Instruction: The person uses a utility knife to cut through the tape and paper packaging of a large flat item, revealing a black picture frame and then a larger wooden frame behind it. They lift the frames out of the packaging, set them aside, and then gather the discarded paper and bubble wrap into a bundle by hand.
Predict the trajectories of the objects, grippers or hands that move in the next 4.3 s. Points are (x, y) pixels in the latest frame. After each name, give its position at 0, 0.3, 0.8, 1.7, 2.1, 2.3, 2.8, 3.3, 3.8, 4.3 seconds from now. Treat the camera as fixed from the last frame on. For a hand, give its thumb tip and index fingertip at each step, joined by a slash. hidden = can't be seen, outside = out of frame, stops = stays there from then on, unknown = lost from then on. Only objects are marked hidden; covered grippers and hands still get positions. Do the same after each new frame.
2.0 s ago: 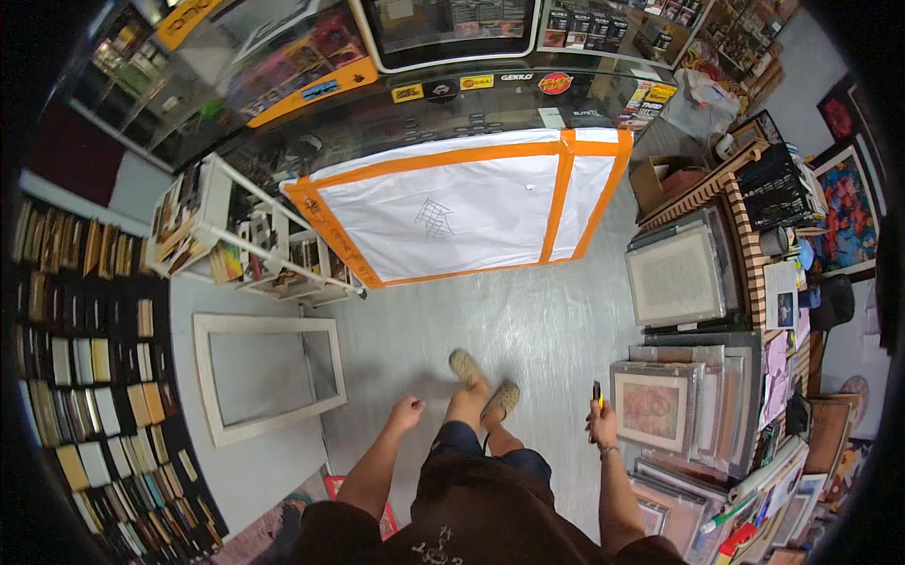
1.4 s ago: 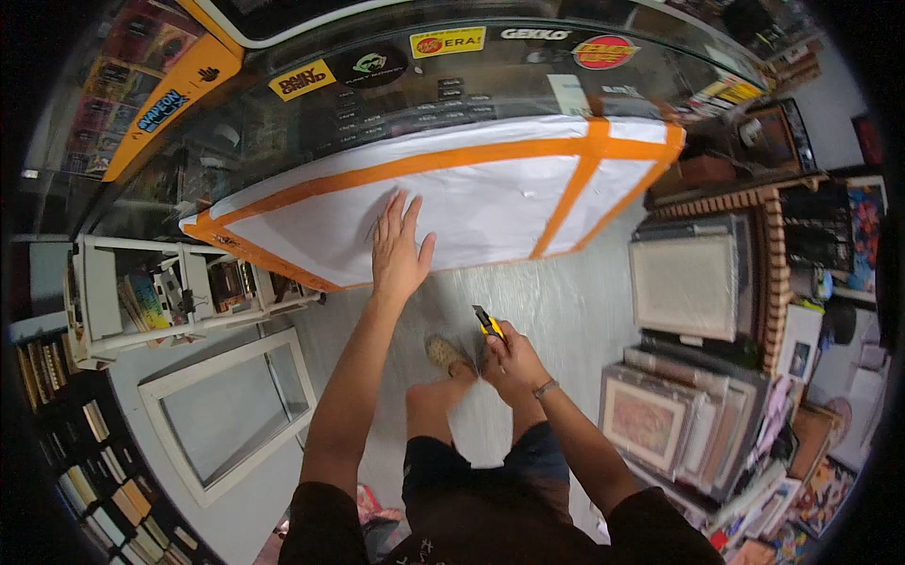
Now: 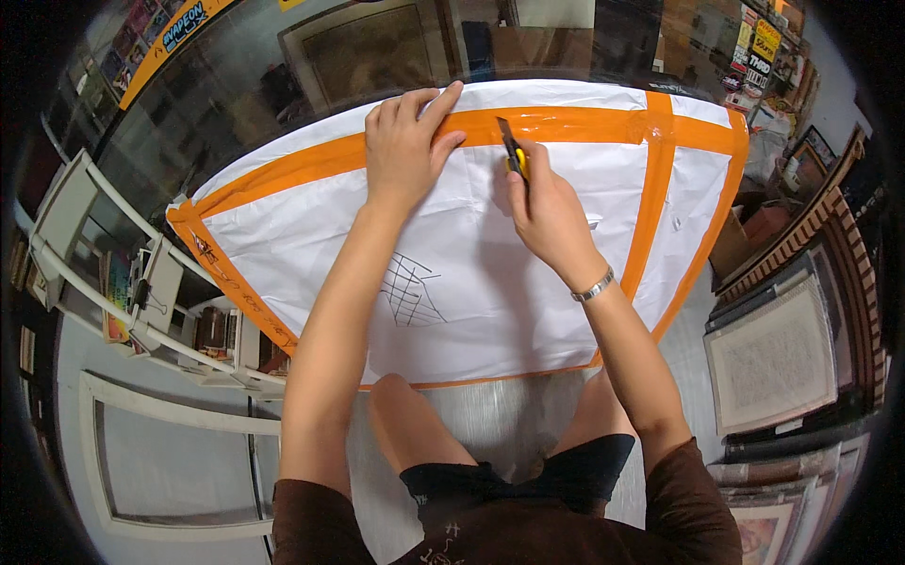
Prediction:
yellow and black utility knife: (516, 155) (494, 140) (544, 260) (554, 357) (567, 352) (573, 355) (567, 333) (550, 235) (521, 100) (579, 85)
white wrapping paper with orange tape: (467, 240) (467, 240) (467, 240) (501, 225) (507, 216) (499, 215) (476, 222) (478, 224) (470, 227) (464, 226)
left hand: (464, 140)/(462, 93) (456, 116)/(463, 91) (466, 140)/(474, 111) (475, 151)/(491, 144) (455, 167)/(463, 159) (434, 188)/(425, 182) (387, 202)/(367, 173) (430, 121)/(444, 88) (330, 72)/(324, 69) (229, 267)/(221, 240)
right hand: (514, 178)/(520, 152) (495, 158)/(500, 136) (549, 276)/(549, 256) (548, 356)/(544, 341) (561, 351)/(556, 333) (567, 354)/(563, 335) (561, 335)/(557, 313) (546, 250)/(549, 219) (498, 127)/(528, 95) (572, 106)/(581, 95)

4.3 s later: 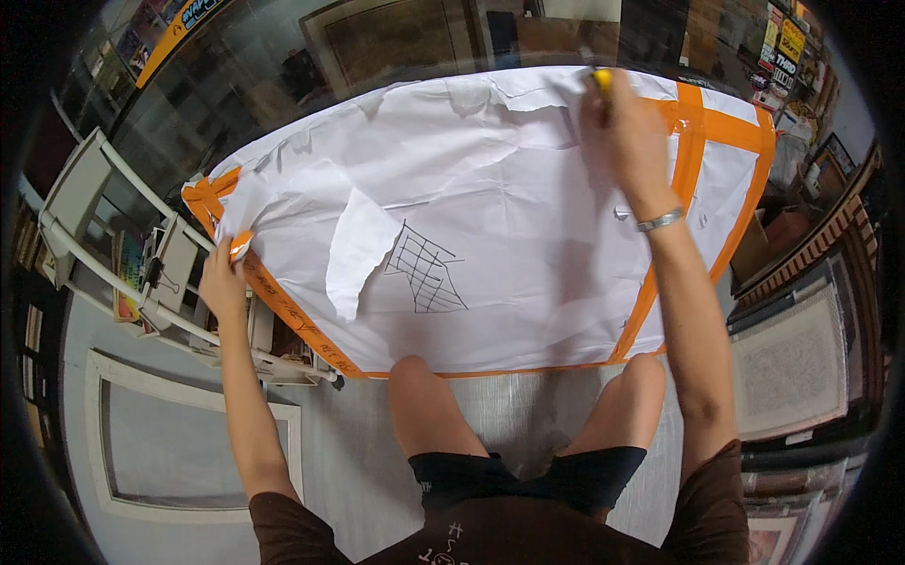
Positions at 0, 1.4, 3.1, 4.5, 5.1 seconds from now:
yellow and black utility knife: (601, 81) (672, 259) (575, 255) (743, 270) (713, 165)
white wrapping paper with orange tape: (474, 226) (497, 233) (475, 233) (517, 236) (535, 227)
translucent foam wrap sheet: hidden hidden (459, 329) (611, 346) (611, 346)
left hand: (235, 259)/(226, 233) (529, 448)/(528, 436) (538, 373)/(532, 371) (468, 79)/(478, 48) (469, 70)/(472, 50)
right hand: (593, 103)/(603, 91) (649, 255)/(668, 247) (561, 262)/(571, 246) (730, 261)/(736, 260) (674, 166)/(729, 153)

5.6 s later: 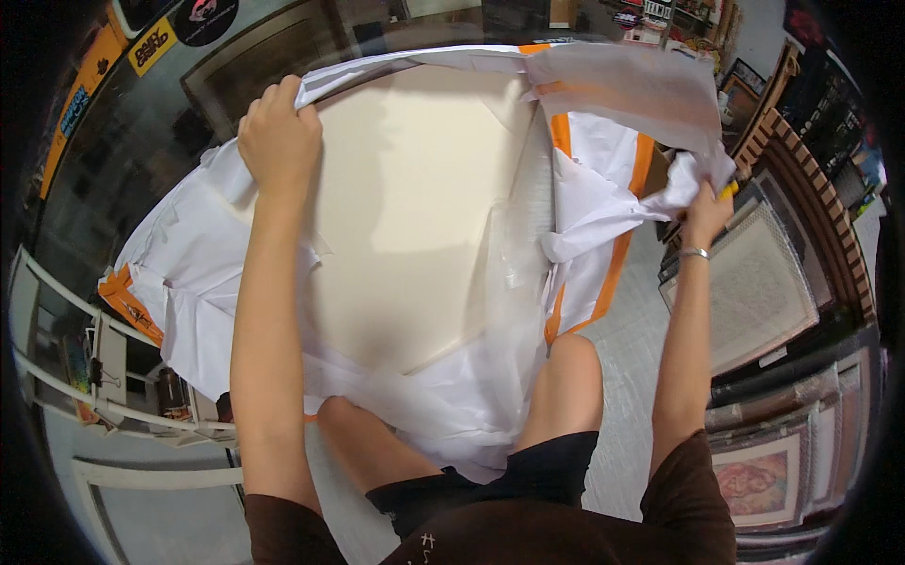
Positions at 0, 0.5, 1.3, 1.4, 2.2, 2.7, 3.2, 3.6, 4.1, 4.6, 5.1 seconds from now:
yellow and black utility knife: (725, 192) (646, 335) (641, 192) (643, 194) (594, 53) (600, 55) (631, 51) (600, 37) (606, 43) (604, 43) (629, 56)
white wrapping paper with orange tape: (410, 233) (453, 223) (462, 215) (459, 212) (447, 218) (432, 218) (433, 220) (430, 220) (428, 224) (425, 225) (432, 226)
torn white paper scrap: (684, 184) (623, 347) hidden hidden (587, 390) stops
left hand: (299, 105)/(297, 89) (487, 183)/(466, 147) (567, 164)/(553, 152) (563, 160)/(548, 148) (519, 113)/(515, 85) (540, 95)/(518, 97) (539, 99)/(524, 95) (538, 102)/(529, 104) (542, 102)/(528, 92) (544, 111)/(535, 103) (551, 130)/(547, 123)
right hand: (698, 178)/(704, 173) (628, 335)/(636, 340) (618, 183)/(636, 198) (617, 182)/(634, 196) (598, 61)/(590, 45) (584, 62)/(577, 50) (609, 65)/(598, 50) (575, 62)/(567, 48) (593, 57)/(583, 47) (575, 68)/(563, 52) (609, 74)/(601, 60)

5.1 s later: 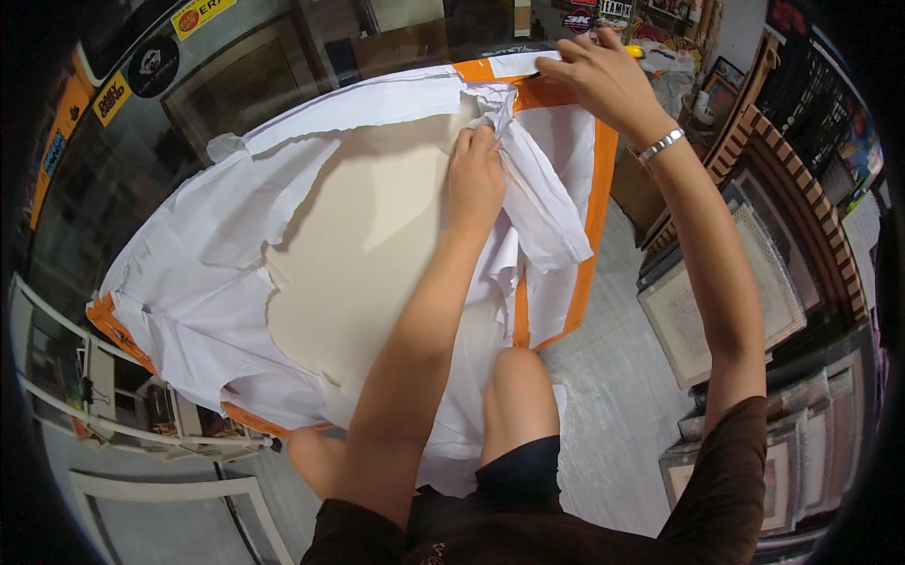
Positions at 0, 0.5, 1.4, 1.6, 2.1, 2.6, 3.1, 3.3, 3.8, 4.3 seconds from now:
yellow and black utility knife: (580, 61) (601, 67) (590, 201) (602, 200) (601, 207) (591, 249) (577, 280) (569, 281) (566, 255) (520, 250)
white wrapping paper with orange tape: (375, 254) (384, 247) (388, 249) (391, 247) (391, 247) (397, 243) (385, 253) (370, 263) (234, 286) (234, 286)
black picture frame: hidden (511, 235) (511, 235) (511, 235) (513, 238) (515, 238) (504, 231) (485, 224) (456, 234) (431, 254)
translucent foam wrap sheet: (464, 374) (464, 374) (476, 311) (537, 302) stops
left hand: (497, 147)/(493, 141) (565, 247)/(578, 238) (538, 312)/(528, 296) (523, 234)/(497, 219) (512, 224)/(489, 209) (515, 217)/(502, 213) (491, 217)/(468, 232) (464, 228)/(439, 249) (431, 258)/(417, 283) (392, 288)/(393, 293)
right hand: (559, 82)/(549, 68) (578, 79)/(567, 66) (582, 205)/(606, 180) (597, 205)/(605, 190) (584, 211)/(601, 201) (585, 256)/(595, 238) (566, 279)/(570, 251) (558, 276)/(566, 250) (551, 250)/(565, 227) (500, 252)/(508, 230)

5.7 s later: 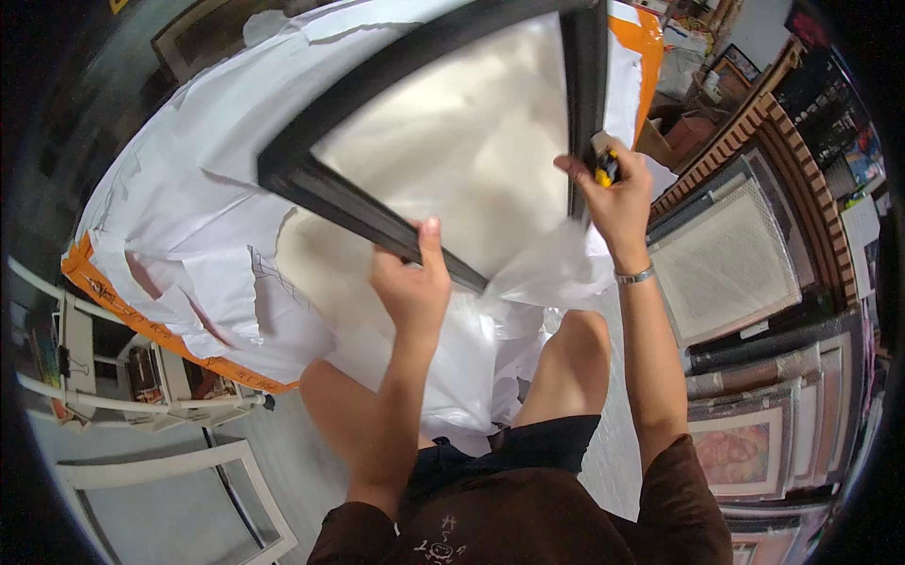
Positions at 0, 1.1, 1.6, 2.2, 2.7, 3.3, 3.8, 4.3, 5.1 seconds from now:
yellow and black utility knife: (605, 165) hidden hidden (745, 352) (716, 367) (744, 439) (769, 529) (776, 293) (821, 249)
black picture frame: (452, 134) (785, 209) (807, 246) (812, 307) (794, 302) (723, 301) (718, 309) (761, 312) (760, 287)
translucent foam wrap sheet: (474, 318) (474, 318) (474, 318) (474, 318) (474, 318) (474, 318) (474, 318) (474, 318) (526, 357)

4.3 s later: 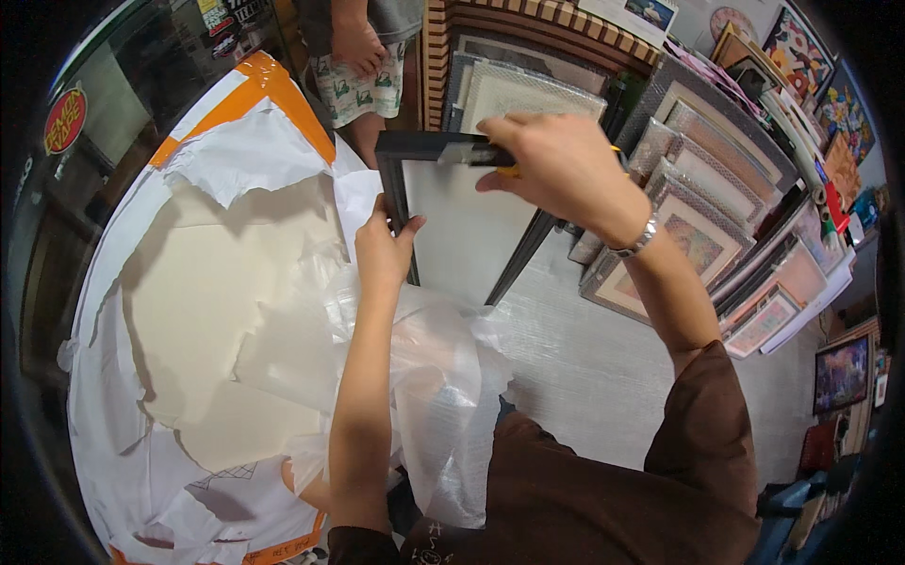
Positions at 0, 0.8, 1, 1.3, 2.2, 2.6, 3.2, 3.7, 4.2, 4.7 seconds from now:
yellow and black utility knife: (509, 157) (558, 59) (562, 51) (565, 48) (553, 44) (554, 45) (516, 220) (474, 234) (417, 253) (297, 298)
black picture frame: (467, 212) (512, 156) (518, 137) (523, 132) (522, 121) (521, 119) (512, 127) (487, 150) stops
translucent foam wrap sheet: (417, 381) (409, 375) (410, 376) (413, 372) (409, 367) (404, 373) (412, 381) (413, 386) (388, 382) (317, 440)
left hand: (422, 218)/(399, 203) (409, 401)/(390, 386) (410, 433)/(409, 427) (385, 419)/(383, 413) (376, 423)/(373, 418) (369, 432)/(367, 428) (379, 437)/(376, 434) (401, 423)/(388, 410) (398, 443)/(395, 439) (181, 445)/(142, 469)
right hand: (490, 180)/(497, 137) (554, 64)/(556, 41) (565, 58)/(566, 41) (572, 55)/(573, 39) (565, 49)/(564, 32) (565, 54)/(564, 31) (519, 228)/(520, 217) (465, 337)/(460, 340) (401, 298)/(386, 267) (289, 320)/(276, 291)

